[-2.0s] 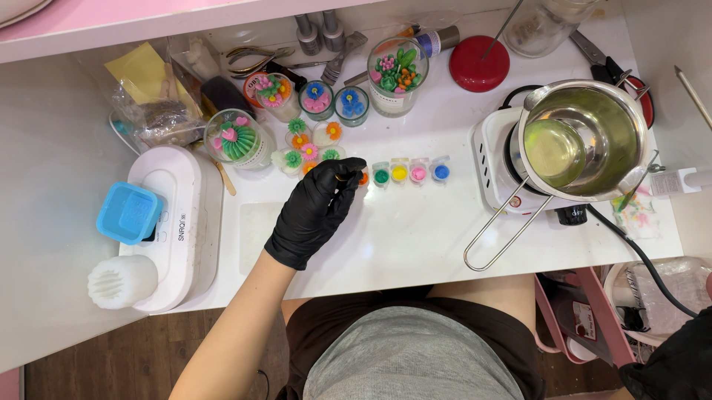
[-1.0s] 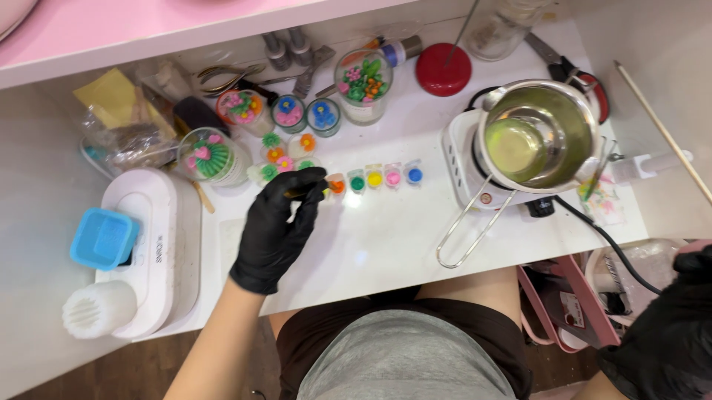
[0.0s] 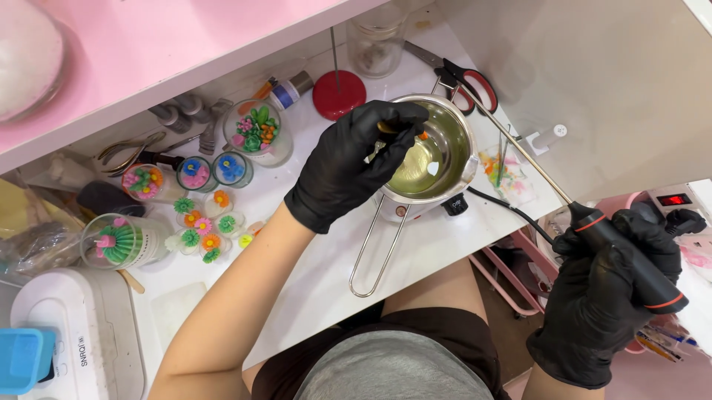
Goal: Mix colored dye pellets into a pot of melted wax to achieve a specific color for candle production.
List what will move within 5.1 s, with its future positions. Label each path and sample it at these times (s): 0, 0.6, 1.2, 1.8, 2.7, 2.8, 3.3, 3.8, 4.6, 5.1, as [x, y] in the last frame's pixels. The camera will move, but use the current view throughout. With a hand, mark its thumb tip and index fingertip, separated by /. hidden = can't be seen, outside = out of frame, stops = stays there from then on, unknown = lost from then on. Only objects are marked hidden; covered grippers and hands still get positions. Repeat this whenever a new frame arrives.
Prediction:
small gold spoon: [392, 129] [405, 129] stops
black electric heating tool with metal rod: [584, 219] [586, 221] [585, 222] [509, 213] [500, 208] [503, 211] stops
left hand: [408, 142]/[415, 114] [424, 133]/[429, 117] [420, 137]/[427, 121] [417, 140]/[426, 124] stops
right hand: [610, 256]/[640, 235] [615, 253]/[640, 236] [608, 254]/[632, 234] [514, 223]/[533, 205] [505, 221]/[521, 203] [508, 222]/[524, 205] [504, 223]/[519, 206] [506, 226]/[521, 209] [504, 227]/[515, 216] [507, 226]/[514, 218]

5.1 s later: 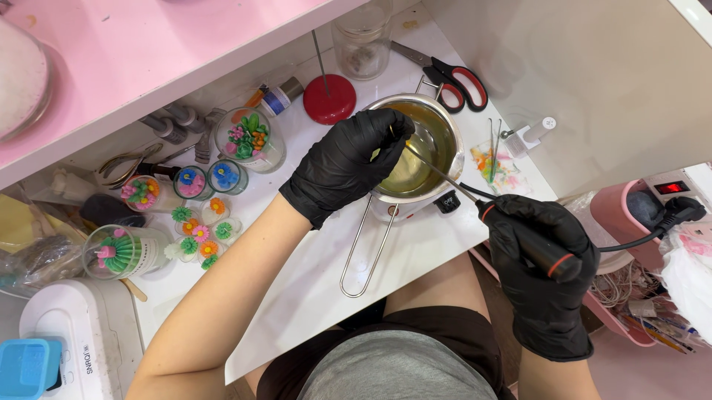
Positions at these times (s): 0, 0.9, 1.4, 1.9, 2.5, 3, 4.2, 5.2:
small gold spoon: [388, 136] [384, 106] [384, 104] [384, 104] [383, 99] stops
left hand: [401, 144]/[410, 128] [392, 98]/[393, 93] [392, 95]/[394, 87] [392, 94]/[394, 88] [388, 91]/[392, 79] [385, 89]/[389, 77] [384, 86]/[388, 72] [382, 89]/[384, 77]

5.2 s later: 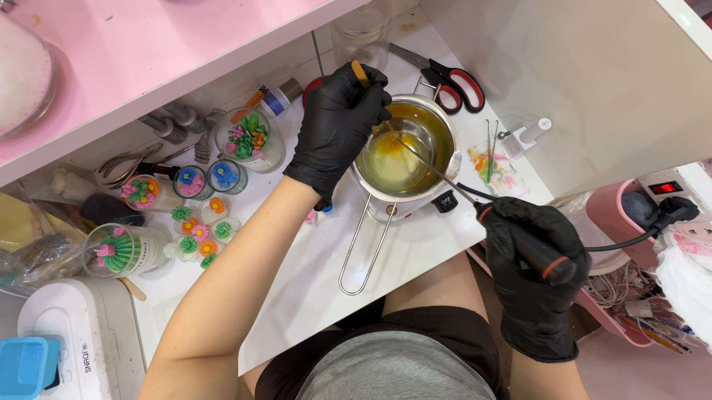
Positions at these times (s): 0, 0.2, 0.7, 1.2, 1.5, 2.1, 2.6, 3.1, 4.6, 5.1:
small gold spoon: [377, 100] [366, 94] [367, 114] [380, 115] [380, 115] [382, 115] [385, 119] [346, 118] [232, 252] [233, 252]
black electric heating tool with metal rod: [488, 216] [506, 214] [491, 218] [481, 214] [483, 212] [480, 218] [487, 217] [498, 212] hidden hidden
left hand: [380, 90]/[382, 79] [372, 94]/[374, 78] [363, 112]/[372, 92] [381, 118]/[393, 97] [382, 118]/[393, 96] [385, 117]/[395, 97] [391, 120]/[401, 101] [341, 118]/[347, 98] [246, 252]/[238, 233] [244, 251]/[239, 232]
right hand: [496, 225]/[504, 217] [515, 227]/[527, 220] [498, 226]/[514, 212] [488, 223]/[501, 208] [488, 223]/[500, 208] [487, 224]/[498, 218] [492, 224]/[502, 219] [502, 229]/[509, 220] unknown

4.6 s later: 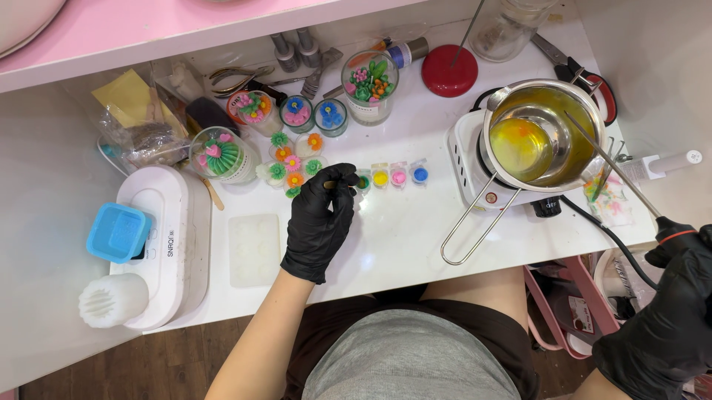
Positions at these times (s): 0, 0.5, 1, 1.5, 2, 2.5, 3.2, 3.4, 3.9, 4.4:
small gold spoon: [336, 186] [336, 185] [334, 186] [521, 117] [575, 103] [582, 108] stops
black electric heating tool with metal rod: hidden hidden hidden [693, 257] [672, 260] [647, 233] [637, 227] [639, 224] stops
left hand: [346, 190]/[348, 169] [346, 189]/[349, 168] [337, 187]/[343, 167] [520, 117]/[542, 92] [580, 111]/[597, 95] [589, 114]/[600, 100] [588, 120]/[603, 99] stops

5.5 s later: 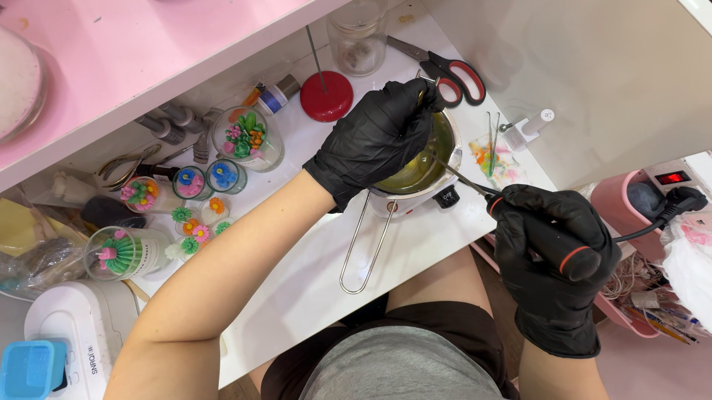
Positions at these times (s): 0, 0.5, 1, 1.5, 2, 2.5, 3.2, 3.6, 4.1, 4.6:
small gold spoon: [425, 113] [426, 112] [426, 111] [418, 103] [412, 96] [413, 99] [408, 91] [408, 92] [398, 84] [399, 86]
black electric heating tool with metal rod: [498, 206] [499, 207] [499, 208] [520, 213] [501, 204] [497, 200] [497, 202] [496, 201] [517, 209] [509, 205]
left hand: [428, 126]/[434, 102] [432, 121]/[439, 104] [433, 119]/[438, 105] [430, 92]/[432, 83] [421, 85]/[427, 75] [422, 87]/[426, 78] [416, 79]/[423, 72] [415, 79]/[423, 72] [401, 58]/[406, 52] [401, 59]/[405, 54]
right hand: [503, 207]/[510, 211] [506, 209]/[517, 219] [505, 210]/[513, 216] [532, 220]/[537, 227] [507, 207]/[513, 208] [504, 208]/[510, 201] [505, 208]/[512, 206] [502, 210]/[508, 209] [526, 215]/[533, 227] [517, 209]/[523, 212]

